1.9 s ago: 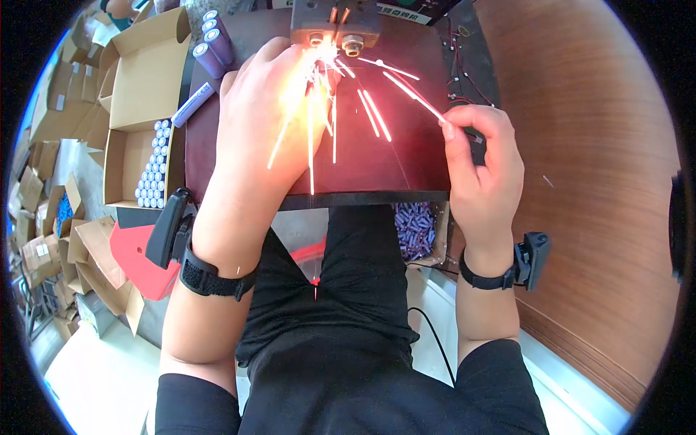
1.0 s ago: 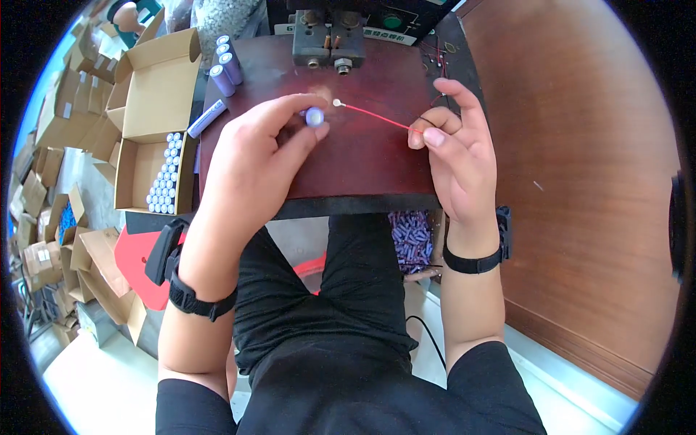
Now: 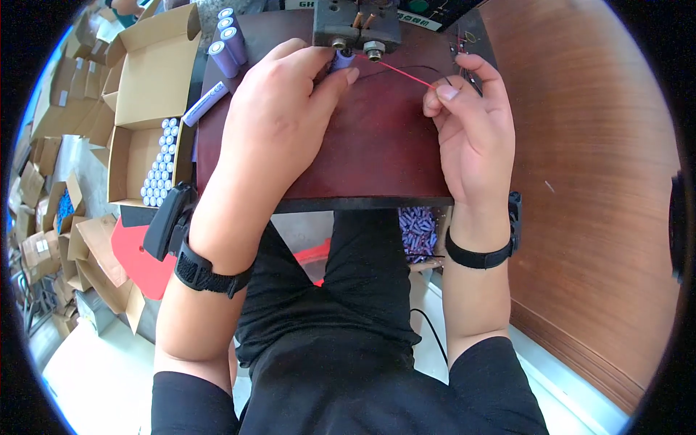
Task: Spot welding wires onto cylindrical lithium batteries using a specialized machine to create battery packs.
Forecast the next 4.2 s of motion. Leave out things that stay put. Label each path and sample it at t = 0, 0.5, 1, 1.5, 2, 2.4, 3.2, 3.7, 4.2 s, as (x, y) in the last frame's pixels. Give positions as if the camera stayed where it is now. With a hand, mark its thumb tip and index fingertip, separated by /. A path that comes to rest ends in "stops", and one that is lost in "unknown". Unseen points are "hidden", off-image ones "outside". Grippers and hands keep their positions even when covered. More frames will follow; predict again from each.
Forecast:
purple cylindrical battery: (341, 61) (346, 79) (459, 265) hidden hidden hidden hidden hidden hidden
red and black wire lead: (411, 77) (412, 91) (480, 274) hidden hidden hidden hidden hidden hidden
purple cylindrical battery: (204, 103) (204, 103) (204, 103) (253, 137) (326, 116) (338, 114) (340, 76) (340, 64) (341, 65)
red and black wire lead: hidden hidden (498, 154) (505, 156) (534, 160) (547, 188) (452, 99) (432, 71) (434, 71)
left hand: (348, 75)/(329, 65) (359, 97)/(337, 78) (195, 121)/(187, 109) (241, 150)/(234, 107) (319, 130)/(317, 95) (335, 130)/(333, 96) (340, 95)/(334, 70) (339, 83)/(326, 67) (334, 80)/(328, 60)
right hand: (447, 90)/(455, 57) (450, 103)/(458, 66) (486, 273)/(489, 240) (498, 167)/(503, 157) (523, 162)/(522, 158) (509, 175)/(511, 160) (454, 116)/(449, 113) (438, 88)/(433, 88) (442, 86)/(433, 94)

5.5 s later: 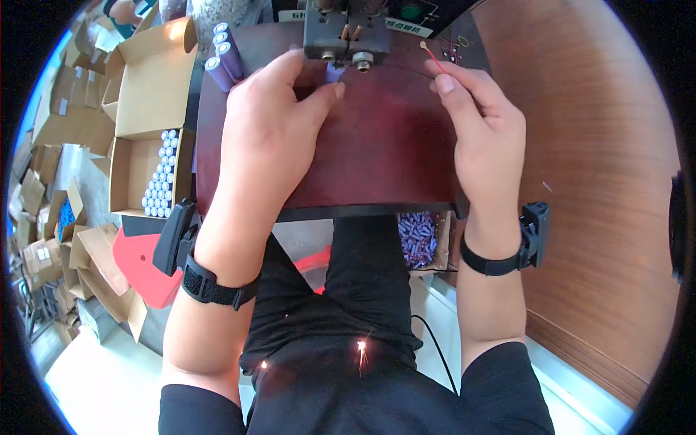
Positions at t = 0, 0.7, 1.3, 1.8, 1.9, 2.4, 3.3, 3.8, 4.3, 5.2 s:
purple cylindrical battery: (334, 73) (319, 111) (327, 114) (329, 85) (330, 80) (330, 76) (332, 82) (344, 127) (331, 81) (331, 76)
red and black wire lead: (438, 65) (429, 105) (443, 113) (443, 81) (433, 72) (424, 60) (440, 60) (401, 107) (378, 79) (370, 78)
left hand: (333, 90)/(321, 76) (322, 131)/(313, 103) (326, 132)/(315, 99) (330, 102)/(322, 83) (331, 97)/(322, 81) (331, 92)/(320, 79) (326, 99)/(314, 78) (342, 144)/(346, 111) (334, 95)/(323, 76) (333, 91)/(321, 77)
right hand: (440, 77)/(431, 65) (426, 111)/(432, 99) (440, 131)/(444, 116) (440, 96)/(446, 91) (433, 86)/(439, 81) (425, 72)/(433, 66) (447, 73)/(441, 63) (419, 115)/(419, 105) (393, 90)/(398, 84) (382, 82)/(387, 76)

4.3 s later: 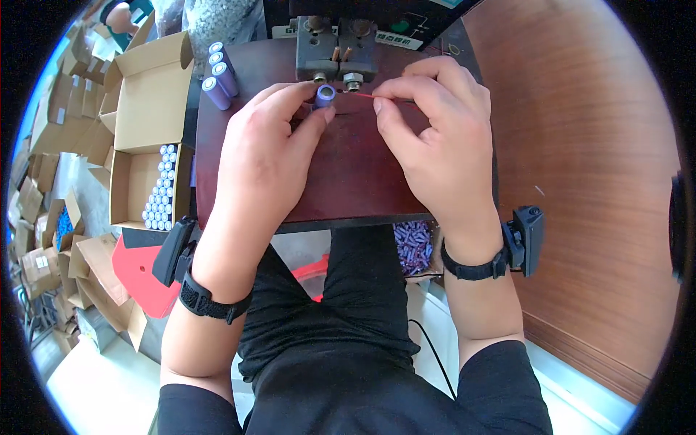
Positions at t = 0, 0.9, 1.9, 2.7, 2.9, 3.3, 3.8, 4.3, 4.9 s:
purple cylindrical battery: (216, 94) (216, 94) (198, 100) (254, 142) (260, 143) (245, 148) (323, 142) (308, 152) (290, 151)
red and black wire lead: hidden hidden (454, 119) (451, 112) (481, 111) (450, 104) hidden hidden (551, 118)
left hand: (327, 112)/(317, 93) (326, 108)/(315, 93) (213, 108)/(197, 100) (262, 153)/(253, 131) (269, 154)/(260, 133) (274, 156)/(261, 145) (325, 150)/(308, 152) (315, 160)/(304, 143) (295, 156)/(285, 142)
right hand: (384, 106)/(389, 101) (374, 99)/(379, 92) (474, 258)/(477, 249) (470, 115)/(471, 109) (497, 101)/(495, 96) (489, 80)/(487, 70) (461, 115)/(460, 83) (459, 137)/(470, 129) (550, 155)/(551, 159)

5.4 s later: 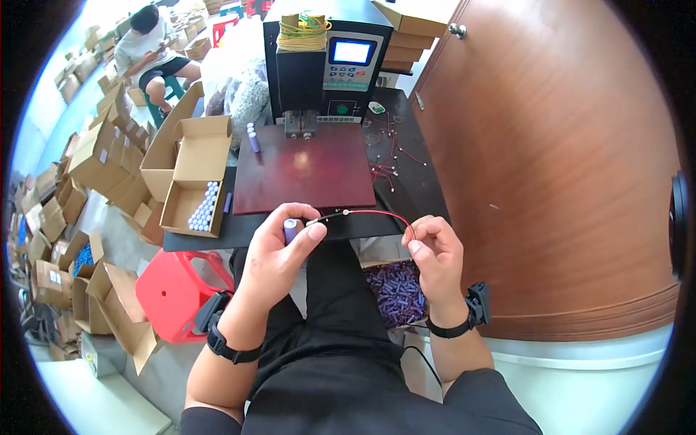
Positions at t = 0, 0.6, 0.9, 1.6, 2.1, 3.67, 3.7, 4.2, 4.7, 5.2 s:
purple cylindrical battery: (290, 229) (320, 288) (304, 304) (305, 308) (293, 169) (302, 149) (302, 149) (303, 148) (287, 165) (305, 154)
red and black wire lead: (391, 215) (368, 285) (363, 289) (370, 303) (356, 176) (337, 158) (337, 158) (334, 158) (330, 162) (336, 154)
left hand: (318, 226)/(315, 218) (347, 286)/(335, 281) (330, 308)/(324, 302) (332, 309)/(326, 300) (298, 170)/(298, 158) (307, 155)/(301, 151) (306, 154)/(301, 151) (309, 154)/(301, 150) (294, 172)/(283, 158) (309, 158)/(300, 153)
right hand: (411, 243)/(414, 241) (380, 288)/(374, 281) (382, 293)/(374, 288) (377, 304)/(375, 291) (365, 169)/(364, 170) (342, 149)/(344, 152) (342, 149)/(344, 152) (340, 151)/(342, 147) (333, 163)/(335, 152) (337, 157)/(337, 152)

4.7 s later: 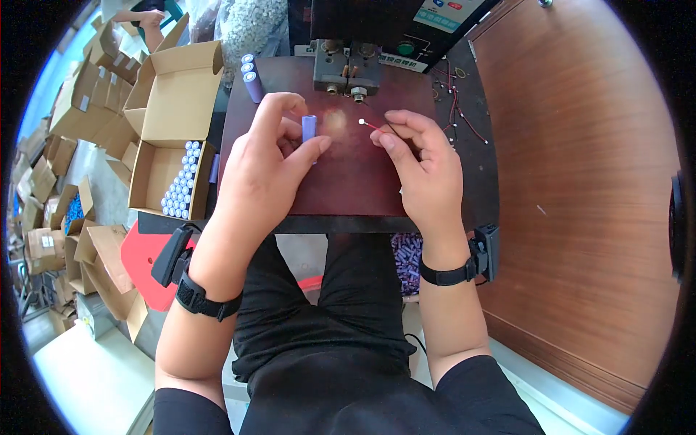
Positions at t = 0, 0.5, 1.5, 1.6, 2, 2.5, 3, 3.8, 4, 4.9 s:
purple cylindrical battery: (309, 129) (340, 109) (340, 103) (341, 102) (344, 101) (346, 102) (351, 109) (360, 117) stops
red and black wire lead: (381, 130) (392, 119) (389, 119) (390, 118) (392, 117) (394, 117) (400, 121) (408, 109) (413, 109) (395, 116)
left hand: (321, 143)/(304, 115) (346, 118)/(332, 106) (349, 113)/(331, 109) (349, 113)/(332, 108) (348, 114)/(332, 109) (351, 113)/(335, 109) (353, 126)/(333, 123) (359, 137)/(347, 127) (359, 139)/(350, 131) (362, 132)/(353, 125)
right hand: (386, 136)/(391, 116) (395, 127)/(394, 117) (393, 126)/(391, 114) (393, 125)/(392, 114) (396, 125)/(394, 115) (396, 125)/(395, 113) (406, 126)/(407, 116) (414, 112)/(415, 107) (416, 110)/(415, 108) (417, 106)/(418, 101)

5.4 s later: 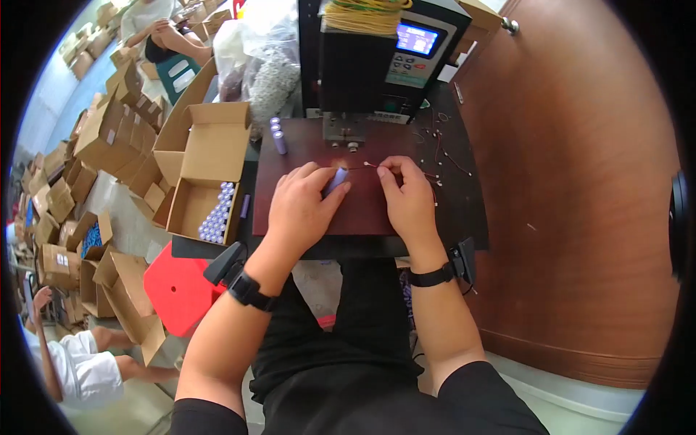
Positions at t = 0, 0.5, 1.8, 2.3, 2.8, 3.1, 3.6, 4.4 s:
purple cylindrical battery: (337, 179) (322, 198) (340, 161) (343, 160) (341, 160) (340, 157) (341, 156) (458, 286)
red and black wire lead: (377, 167) (377, 202) (378, 157) (373, 156) (371, 158) (368, 156) (369, 156) (475, 283)
left hand: (345, 186)/(331, 176) (328, 204)/(328, 187) (341, 171)/(334, 161) (342, 168)/(336, 159) (343, 167)/(334, 159) (343, 167)/(330, 159) (340, 167)/(332, 158) (291, 134)/(274, 119)
right hand: (382, 170)/(386, 166) (389, 209)/(388, 182) (390, 161)/(389, 155) (382, 161)/(385, 159) (381, 163)/(382, 158) (378, 161)/(379, 156) (378, 161)/(380, 157) (480, 284)/(481, 285)

